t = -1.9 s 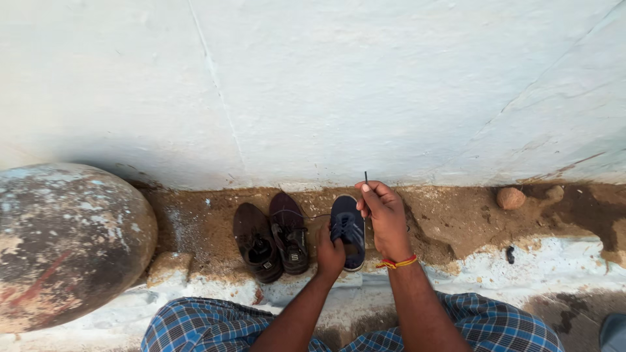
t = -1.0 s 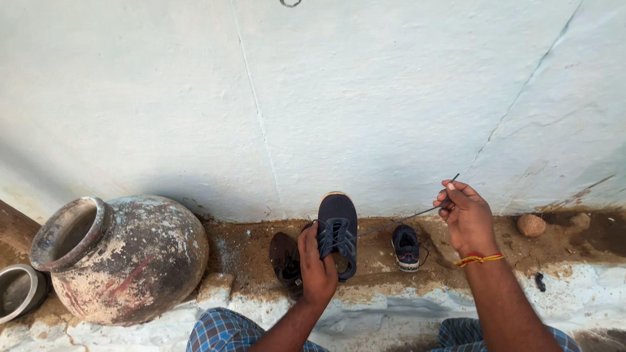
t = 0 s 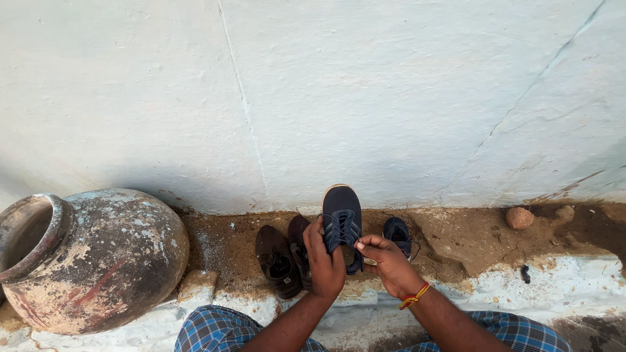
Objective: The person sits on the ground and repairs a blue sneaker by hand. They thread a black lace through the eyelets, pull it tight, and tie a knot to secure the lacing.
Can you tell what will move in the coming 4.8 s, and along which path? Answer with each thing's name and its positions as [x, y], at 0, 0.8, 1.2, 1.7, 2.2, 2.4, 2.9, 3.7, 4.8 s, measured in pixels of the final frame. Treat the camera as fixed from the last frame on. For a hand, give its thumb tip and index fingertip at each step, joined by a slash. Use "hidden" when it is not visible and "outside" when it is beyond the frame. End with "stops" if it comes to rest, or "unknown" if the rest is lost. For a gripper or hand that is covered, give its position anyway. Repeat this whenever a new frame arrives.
black shoelace: [355, 244] [358, 236] [363, 236] [406, 216] [363, 234] [361, 231] [365, 234] stops
left hand: [334, 245]/[319, 217] [338, 229]/[339, 225] [346, 235]/[339, 223] [341, 232]/[330, 218] [340, 229]/[330, 214] [344, 233]/[334, 219] [353, 237]/[348, 230] [352, 236]/[343, 226] [357, 243]/[343, 228]
right hand: [360, 246]/[357, 247] [361, 245]/[362, 247] [368, 238]/[369, 238] [411, 221]/[410, 212] [368, 243]/[369, 230] [364, 242]/[366, 229] [371, 240]/[370, 230] [374, 239]/[373, 238] [370, 239]/[370, 240]

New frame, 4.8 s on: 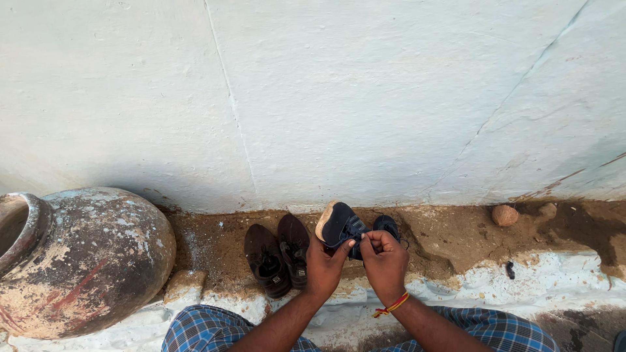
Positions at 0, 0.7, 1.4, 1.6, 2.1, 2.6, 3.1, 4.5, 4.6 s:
navy blue sneaker: [343, 228] [344, 228] [346, 230] [349, 232] [351, 235] [355, 239] [353, 238] [348, 234] [348, 234]
black shoelace: [360, 233] [357, 236] [356, 238] [357, 236] [360, 236] [367, 233] [428, 210] [357, 235] [357, 235]
right hand: [363, 238]/[363, 238] [361, 239]/[363, 239] [358, 242]/[363, 242] [357, 242]/[362, 232] [361, 240]/[364, 240] [371, 228]/[371, 229] [476, 181]/[476, 183] [362, 239]/[362, 236] [362, 239]/[362, 236]

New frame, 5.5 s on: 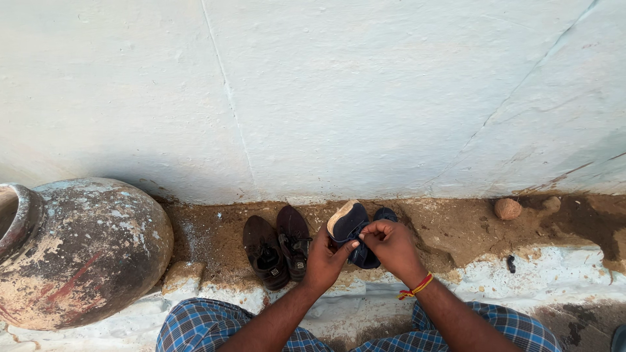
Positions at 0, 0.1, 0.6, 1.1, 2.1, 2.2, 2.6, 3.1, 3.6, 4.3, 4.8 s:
black shoelace: [360, 233] [360, 233] [360, 233] [361, 232] [361, 230] [363, 227] [403, 210] [421, 225] [359, 230] stops
right hand: [364, 236]/[362, 236] [365, 237]/[364, 235] [362, 236]/[362, 232] [364, 236]/[363, 231] [364, 232]/[363, 230] [368, 225]/[367, 224] [435, 186]/[433, 192] [439, 188]/[435, 183] [366, 234]/[366, 232] [360, 233]/[359, 233] [357, 235]/[359, 226]

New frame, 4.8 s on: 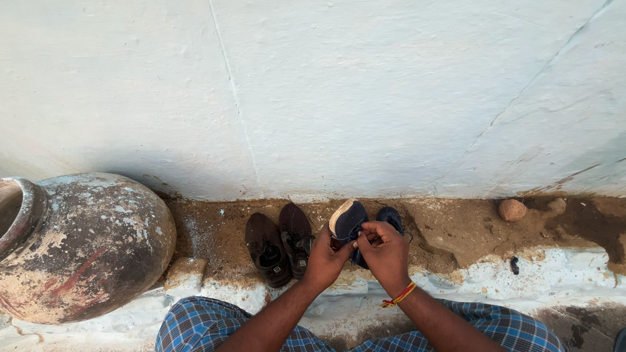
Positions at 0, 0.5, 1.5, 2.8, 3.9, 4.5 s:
navy blue sneaker: [351, 227] [351, 227] [355, 235] [355, 234] [360, 240] [355, 244]
black shoelace: [360, 232] [358, 233] [372, 220] [422, 202] [373, 235] [361, 237]
right hand: [360, 234]/[363, 226] [355, 233]/[362, 229] [384, 210]/[380, 209] [470, 184]/[468, 183] [379, 228]/[391, 238] [364, 231]/[365, 234]

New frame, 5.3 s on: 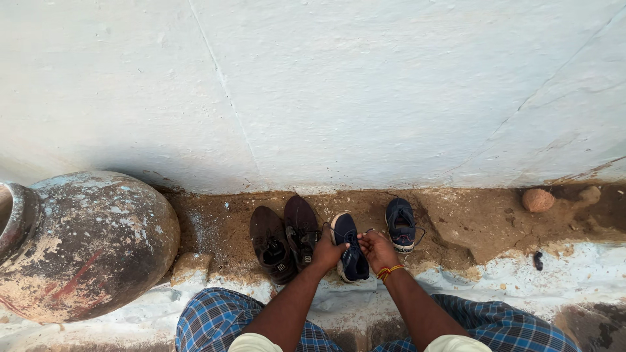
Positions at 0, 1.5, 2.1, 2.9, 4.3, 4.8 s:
black shoelace: [356, 240] [346, 227] [347, 220] [356, 227] stops
left hand: [348, 244]/[324, 221] [336, 211]/[335, 210] [342, 220]/[346, 205] [348, 261]/[338, 235] [350, 237]/[350, 236] [355, 244]/[358, 242]
right hand: [365, 231]/[366, 230] [362, 220]/[361, 217] [343, 229]/[345, 233] [361, 219]/[359, 220] [354, 223]/[353, 223] [356, 228]/[358, 230]

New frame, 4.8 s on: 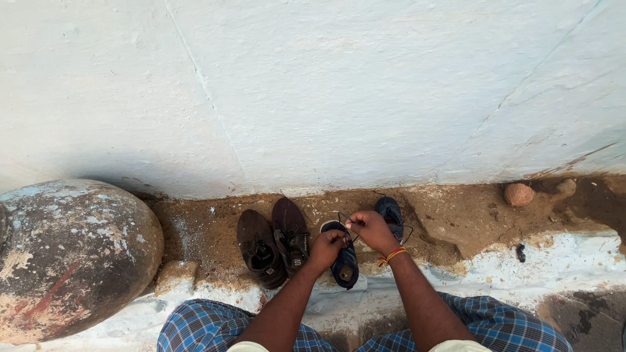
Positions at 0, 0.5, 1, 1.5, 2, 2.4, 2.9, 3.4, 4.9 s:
black shoelace: [345, 228] [346, 230] [343, 231] [343, 233] [345, 240] [342, 247] stops
left hand: [346, 240]/[349, 238] [344, 234]/[346, 235] [342, 225]/[345, 237] [337, 227]/[340, 231] [317, 234]/[319, 237] [297, 241]/[295, 241] [288, 241]/[286, 242] [290, 240]/[288, 240] [325, 251]/[325, 250]
right hand: [346, 225]/[348, 227] [348, 232]/[350, 233] [346, 229]/[346, 225] [349, 233]/[349, 228] [367, 239]/[368, 237] [384, 237]/[384, 237] [395, 237]/[395, 238] [395, 238]/[393, 240] [357, 248]/[356, 246]

